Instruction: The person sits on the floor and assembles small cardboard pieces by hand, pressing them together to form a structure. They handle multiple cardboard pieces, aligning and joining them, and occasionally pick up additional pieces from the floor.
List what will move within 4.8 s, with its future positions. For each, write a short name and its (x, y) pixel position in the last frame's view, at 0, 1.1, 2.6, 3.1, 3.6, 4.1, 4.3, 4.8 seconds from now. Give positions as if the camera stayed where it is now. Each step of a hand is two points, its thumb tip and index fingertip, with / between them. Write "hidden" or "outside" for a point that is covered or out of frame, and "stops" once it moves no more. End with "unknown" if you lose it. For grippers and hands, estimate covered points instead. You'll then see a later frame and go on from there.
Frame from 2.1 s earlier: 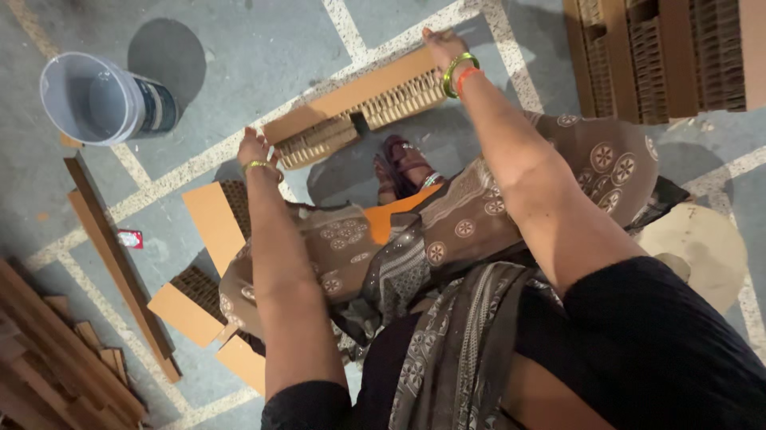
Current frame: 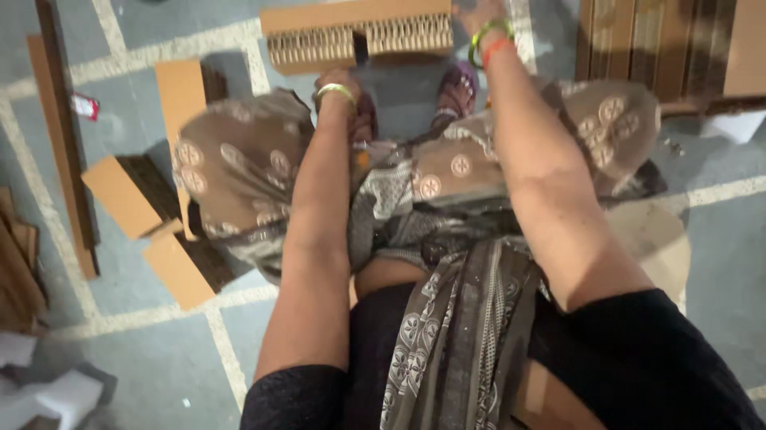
honeycomb cardboard block assembly with edge strip: (357, 31) (357, 46) (354, 25) (356, 29) (360, 43) (348, 43) (352, 45) (348, 50)
left hand: (353, 86)/(343, 78) (256, 40)/(263, 44) (254, 40)/(260, 40) (268, 41)/(264, 50) (294, 73)/(274, 76) outside (356, 5)/(350, 5) outside/(355, 9)
right hand: outside outside/(455, 29) outside/(451, 6) outside/(457, 12) (441, 40)/(448, 46) outside outside outside/(405, 5)

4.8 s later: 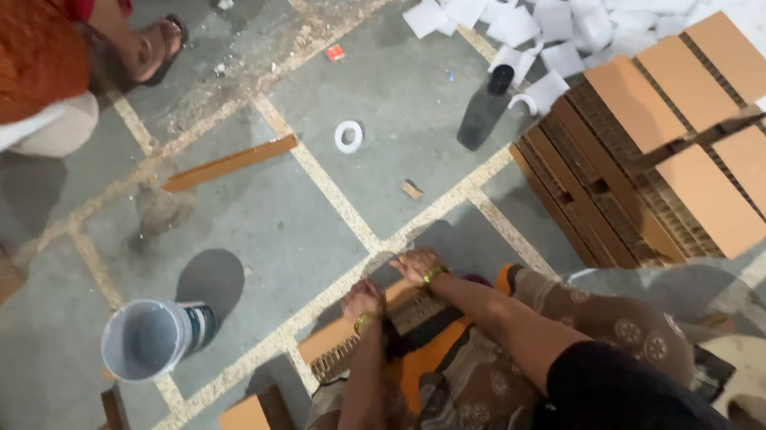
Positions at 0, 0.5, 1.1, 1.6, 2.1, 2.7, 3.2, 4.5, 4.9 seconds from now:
left hand: (370, 280)/(365, 285) (381, 284)/(378, 289) (352, 294)/(346, 303) (304, 318)/(308, 329) (336, 312)/(326, 317) (378, 288)/(372, 290) (320, 311)/(323, 321) (372, 289)/(368, 293) (372, 285)/(366, 291)
right hand: (391, 262)/(405, 265) (383, 283)/(393, 285) (399, 266)/(406, 273) (422, 250)/(433, 259) (415, 251)/(424, 255) (383, 291)/(388, 290) (405, 267)/(416, 274) (377, 290)/(387, 291) (372, 284)/(383, 284)

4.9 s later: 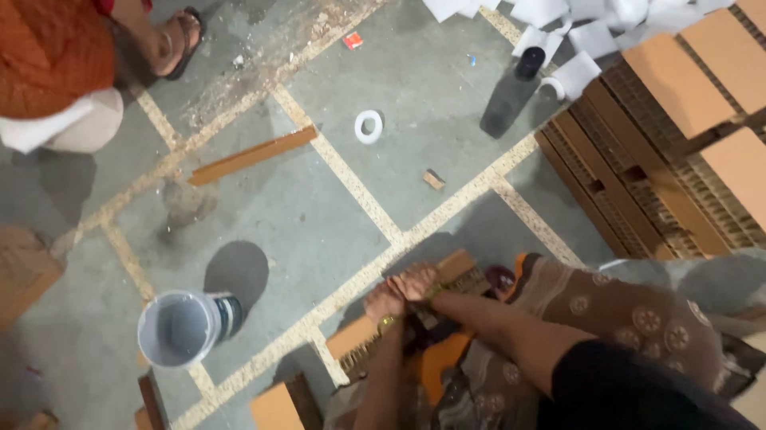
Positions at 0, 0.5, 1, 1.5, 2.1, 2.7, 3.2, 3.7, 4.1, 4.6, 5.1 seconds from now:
left hand: (393, 277)/(387, 283) (324, 313)/(329, 322) (325, 308)/(325, 315) (395, 282)/(393, 288) (380, 286)/(375, 291) (329, 310)/(333, 318) (378, 285)/(370, 291) (389, 277)/(385, 281) (344, 295)/(345, 301) (321, 310)/(326, 319) (399, 271)/(396, 283)
right hand: (394, 277)/(404, 276) (431, 252)/(440, 258) (427, 247)/(438, 254) (399, 283)/(410, 281) (400, 267)/(409, 267) (429, 251)/(440, 257) (409, 270)/(426, 277) (397, 278)/(407, 279) (418, 267)/(424, 267) (427, 251)/(440, 254) (399, 269)/(415, 273)

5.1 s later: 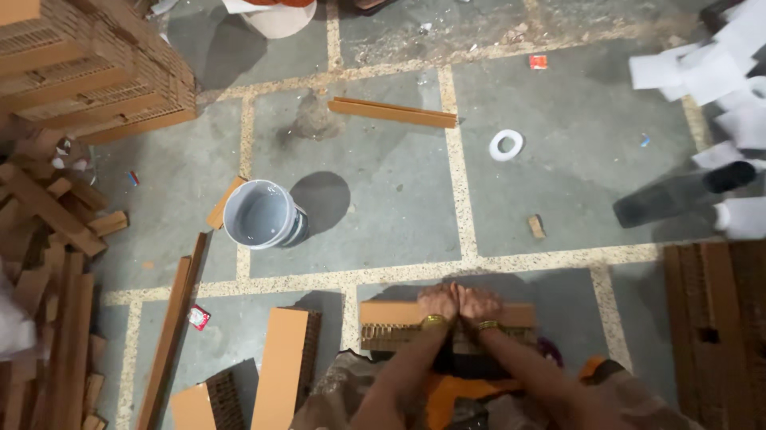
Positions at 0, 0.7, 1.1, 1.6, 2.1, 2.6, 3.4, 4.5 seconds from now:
left hand: (461, 288)/(450, 297) (422, 286)/(401, 289) (368, 279)/(367, 287) (385, 285)/(381, 289) (452, 286)/(442, 291) (400, 280)/(390, 299) (376, 276)/(371, 282) (377, 283)/(376, 292)
right hand: (460, 287)/(471, 300) (475, 291)/(483, 304) (506, 283)/(512, 295) (509, 286)/(514, 290) (453, 291)/(463, 291) (495, 279)/(500, 302) (510, 281)/(516, 296) (488, 291)/(494, 299)

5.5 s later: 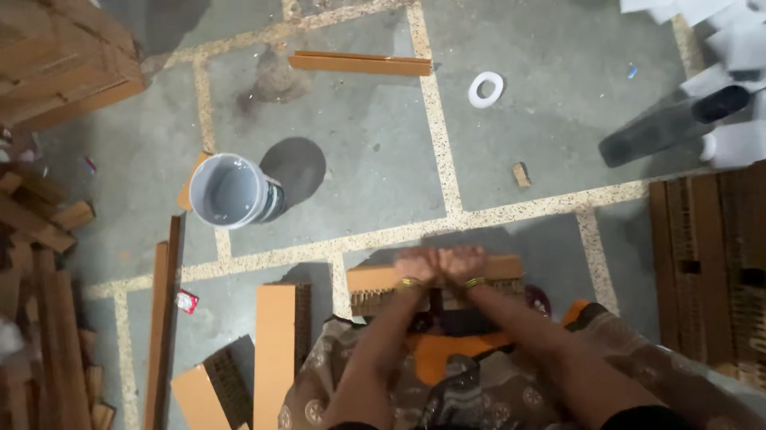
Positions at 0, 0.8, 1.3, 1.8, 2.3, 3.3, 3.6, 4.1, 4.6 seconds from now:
left hand: (431, 248)/(418, 257) (359, 249)/(355, 255) (347, 250)/(348, 256) (433, 249)/(424, 260) (434, 246)/(425, 255) (359, 245)/(354, 255) (427, 249)/(415, 255) (428, 239)/(421, 244) (350, 248)/(352, 258)
right hand: (450, 249)/(459, 262) (473, 255)/(477, 249) (489, 239)/(495, 249) (444, 252)/(451, 257) (438, 251)/(446, 255) (491, 240)/(495, 252) (452, 249)/(459, 252) (437, 247)/(444, 254) (487, 238)/(495, 248)

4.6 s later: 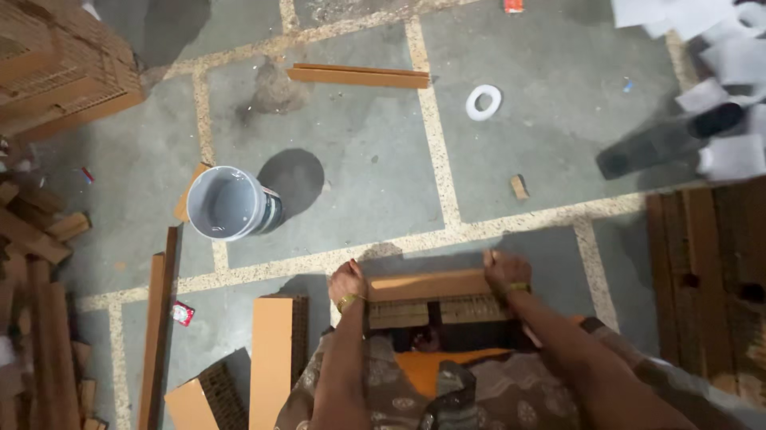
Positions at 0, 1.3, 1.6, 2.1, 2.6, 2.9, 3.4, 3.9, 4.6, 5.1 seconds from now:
honeycomb cardboard block assembly with edge strip: (431, 297) (436, 297) (433, 298) (434, 299) (436, 297) (440, 296) (434, 301) (438, 296) (426, 291) (422, 268)
left hand: (351, 259)/(352, 269) (434, 256)/(428, 261) (392, 262)/(374, 263) (353, 262)/(354, 273) (415, 266)/(392, 272) (431, 266)/(424, 268) (372, 269)/(367, 275) (356, 267)/(359, 272) (344, 275)/(345, 293) (329, 266)/(332, 274)
right hand: (487, 249)/(495, 259) (443, 259)/(451, 267) (467, 258)/(477, 274) (494, 254)/(501, 266) (455, 263)/(460, 277) (442, 273)/(447, 278) (473, 260)/(477, 279) (497, 255)/(502, 265) (511, 269)/(512, 270) (517, 242)/(515, 257)

